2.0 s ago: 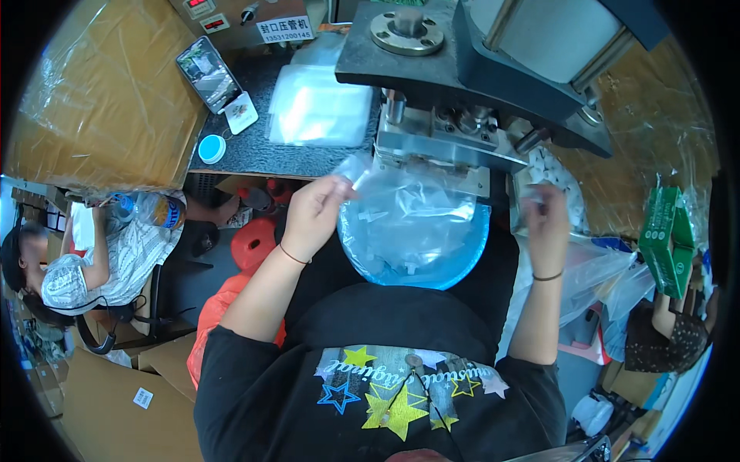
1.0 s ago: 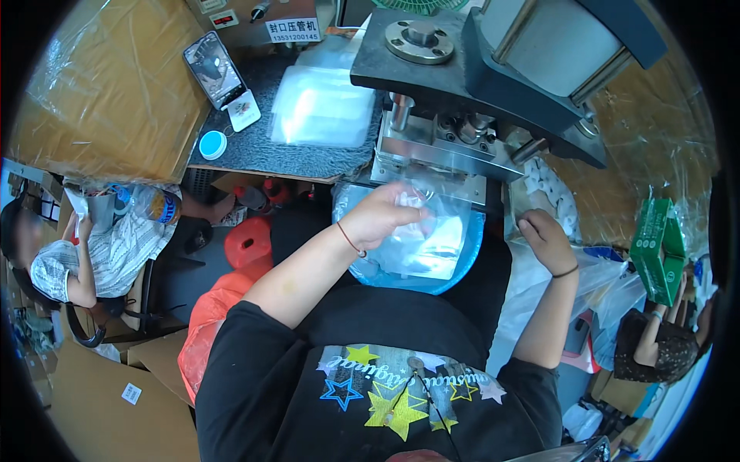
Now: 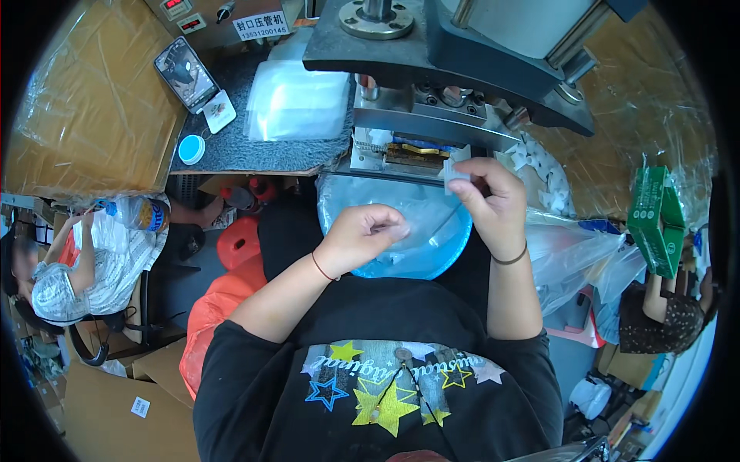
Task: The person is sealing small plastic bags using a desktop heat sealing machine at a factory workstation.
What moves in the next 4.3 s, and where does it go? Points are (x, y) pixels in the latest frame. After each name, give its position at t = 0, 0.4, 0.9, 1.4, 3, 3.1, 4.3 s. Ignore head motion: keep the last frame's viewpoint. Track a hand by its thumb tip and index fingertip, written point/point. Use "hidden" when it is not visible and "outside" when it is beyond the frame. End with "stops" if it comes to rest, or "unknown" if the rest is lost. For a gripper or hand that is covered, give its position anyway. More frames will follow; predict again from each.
clear plastic bag: (419, 215) (425, 242) (410, 209) (410, 209) hidden hidden hidden
clear plastic bag: hidden hidden hidden (371, 188) (409, 212) (409, 212) hidden
clear plastic bag: hidden hidden hidden hidden (388, 193) (396, 200) (418, 183)
white plastic spout: (452, 174) (454, 195) hidden hidden hidden hidden hidden
white plastic spout: hidden hidden hidden (474, 193) (422, 156) (422, 156) hidden
left hand: (403, 225)/(405, 231) (425, 242)/(435, 245) (358, 148)/(343, 127) (334, 191)/(336, 188) (345, 196)/(347, 196) (354, 200)/(355, 201) (333, 141)/(312, 110)
right hand: (444, 188)/(451, 174) (481, 184)/(479, 173) (511, 176)/(510, 163) (483, 191)/(482, 182) (461, 199)/(458, 191) (458, 197)/(455, 189) (479, 207)/(477, 195)

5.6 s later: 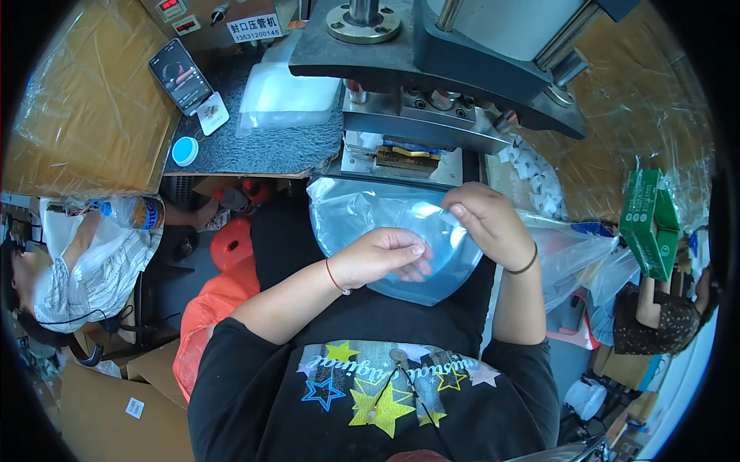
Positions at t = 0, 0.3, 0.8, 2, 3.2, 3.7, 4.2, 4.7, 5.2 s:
clear plastic bag: (425, 252) (409, 211) (413, 206) hidden hidden hidden hidden hidden hidden
stack of clear plastic bags: (293, 91) (293, 91) (283, 86) (289, 122) stops
clear plastic bag: hidden hidden hidden hidden hidden (391, 208) (418, 251) (403, 209) (403, 209)
white plastic spout: (449, 211) (414, 154) hidden hidden hidden hidden hidden hidden hidden
white plastic spout: hidden hidden hidden hidden (508, 180) (440, 204) (456, 201) hidden hidden
left hand: (421, 248)/(426, 253) (400, 211)/(413, 204) (321, 80)/(306, 59) (391, 233)/(391, 235) (355, 168)/(329, 142) (357, 212)/(358, 211) (415, 251)/(425, 247) (367, 174)/(353, 156) (296, 170)/(300, 147)
right hand: (457, 205)/(452, 195) (502, 171)/(506, 151) (500, 172)/(499, 153) (445, 192)/(449, 179) (507, 182)/(514, 174) (447, 200)/(448, 195) (476, 191)/(473, 178) (518, 193)/(524, 188) (367, 235)/(364, 210)

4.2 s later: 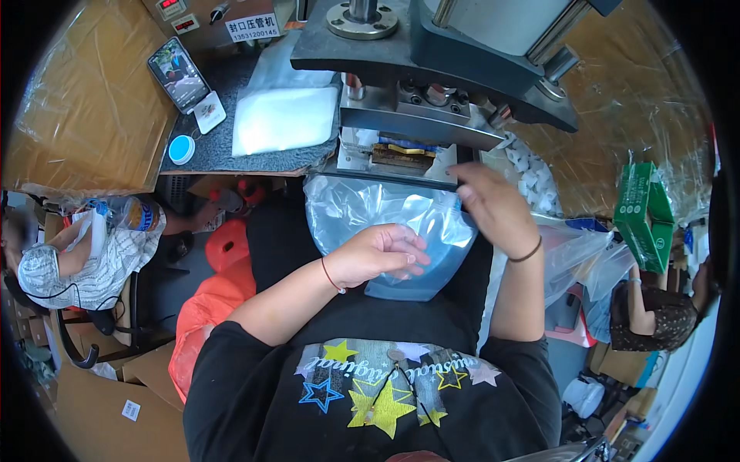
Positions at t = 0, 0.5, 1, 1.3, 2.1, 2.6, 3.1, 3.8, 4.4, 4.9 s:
clear plastic bag: (416, 248) (401, 207) (401, 207) hidden hidden hidden hidden hidden hidden hidden
clear plastic bag: hidden hidden (296, 137) (302, 140) (411, 214) (428, 242) (401, 208) (407, 198) hidden hidden
clear plastic bag: hidden hidden hidden hidden hidden hidden hidden (385, 202) (431, 234) (413, 231)
white plastic spout: hidden hidden hidden hidden (481, 187) (459, 200) (443, 181) (419, 153) hidden hidden
white plastic spout: hidden hidden hidden hidden hidden hidden hidden (436, 201) (467, 191) (430, 175)
left hand: (413, 249)/(423, 245) (365, 171)/(351, 154) (294, 168)/(299, 145) (293, 165)/(298, 151) (369, 219)/(369, 218) (413, 250)/(421, 250) (390, 196)/(394, 188) (361, 207)/(360, 208) (422, 246)/(427, 251) (411, 236)/(418, 236)
right hand: (474, 189)/(470, 176) (515, 192)/(521, 187) (364, 234)/(361, 210) (383, 249)/(387, 228) (483, 196)/(486, 185) (470, 197)/(473, 184) (510, 195)/(513, 185) (438, 200)/(441, 194) (464, 190)/(465, 191) (502, 190)/(504, 181)

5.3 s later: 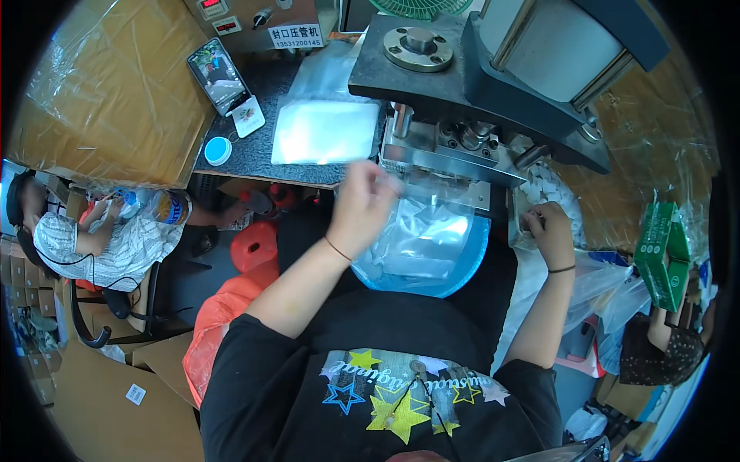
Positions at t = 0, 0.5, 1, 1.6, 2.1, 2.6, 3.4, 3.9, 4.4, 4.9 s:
clear plastic bag: hidden (393, 205) (456, 243) (447, 270) (452, 273) (429, 234) hidden hidden hidden hidden
clear plastic bag: hidden hidden hidden hidden hidden hidden (434, 238) (456, 257) (435, 261) (428, 229)
white plastic spout: (532, 219) (486, 231) (513, 215) (479, 237) (481, 238) hidden hidden hidden hidden hidden
white plastic spout: hidden hidden hidden hidden hidden hidden (491, 222) (491, 229) (463, 211) hidden
left hand: (392, 187)/(380, 174) (359, 204)/(362, 204) (430, 253)/(428, 258) (444, 274)/(450, 279) (442, 279)/(448, 283) (424, 215)/(428, 213) (404, 237)/(405, 235) (450, 273)/(454, 276) (436, 264)/(444, 258) (383, 171)/(359, 145)
right hand: (529, 217)/(533, 213) (495, 231)/(492, 225) (517, 211)/(511, 206) (490, 237)/(490, 233) (518, 217)/(518, 200) (527, 202)/(532, 191) (486, 221)/(486, 215) (486, 237)/(490, 230) (530, 202)/(533, 186) (528, 209)/(528, 189)

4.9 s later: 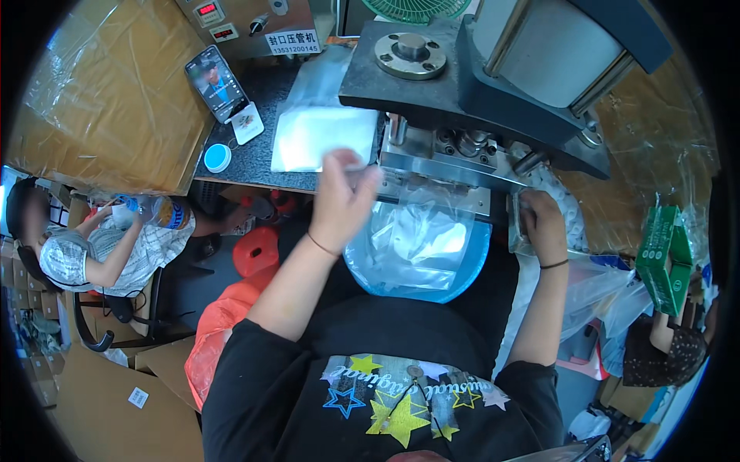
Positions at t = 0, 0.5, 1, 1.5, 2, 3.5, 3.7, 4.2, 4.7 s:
clear plastic bag: hidden (405, 218) (449, 278) (432, 242) (424, 227) hidden hidden hidden hidden
clear plastic bag: hidden hidden hidden hidden (334, 203) (420, 246) (392, 264) (392, 264) hidden
clear plastic bag: hidden hidden hidden hidden hidden hidden hidden (416, 230) (446, 278)
white plastic spout: hidden hidden hidden hidden hidden hidden hidden (470, 227) (481, 240)
left hand: (379, 178)/(353, 153) (366, 222)/(368, 221) (437, 278)/(444, 281) (422, 225)/(423, 207) (347, 206)/(354, 201) (417, 223)/(416, 207) (342, 163)/(302, 130) (387, 239)/(384, 237) (442, 290)/(450, 293)
right hand: (527, 211)/(526, 192) (479, 231)/(479, 221) (488, 228)/(484, 220) (531, 213)/(532, 205) (532, 218)/(535, 210) (528, 207)/(530, 191) (542, 209)/(544, 193) (474, 229)/(475, 221) (490, 240)/(488, 229)

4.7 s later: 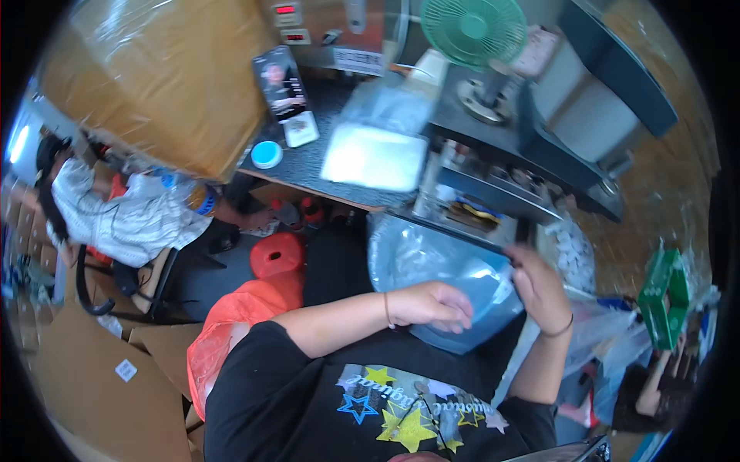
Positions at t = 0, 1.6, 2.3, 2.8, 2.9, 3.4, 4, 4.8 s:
clear plastic bag: hidden (476, 297) (459, 268) (462, 264) (462, 264) hidden hidden hidden
clear plastic bag: hidden hidden hidden (383, 196) (385, 197) (470, 262) (468, 304) (457, 263)
white plastic spout: hidden hidden hidden hidden (565, 235) (513, 251) (507, 267) hidden
left hand: (463, 313)/(469, 317) (463, 300)/(467, 304) (448, 240)/(447, 231) (376, 215)/(391, 198) (376, 211)/(388, 197) (444, 268)/(445, 272) (463, 298)/(467, 307) (448, 246)/(453, 238)
right hand: (515, 270)/(514, 261) (515, 275)/(512, 265) (553, 258)/(560, 252) (560, 254)/(564, 243) (565, 252)/(569, 240) (524, 247)/(518, 237) (511, 262)/(507, 259) (551, 265)/(555, 254)

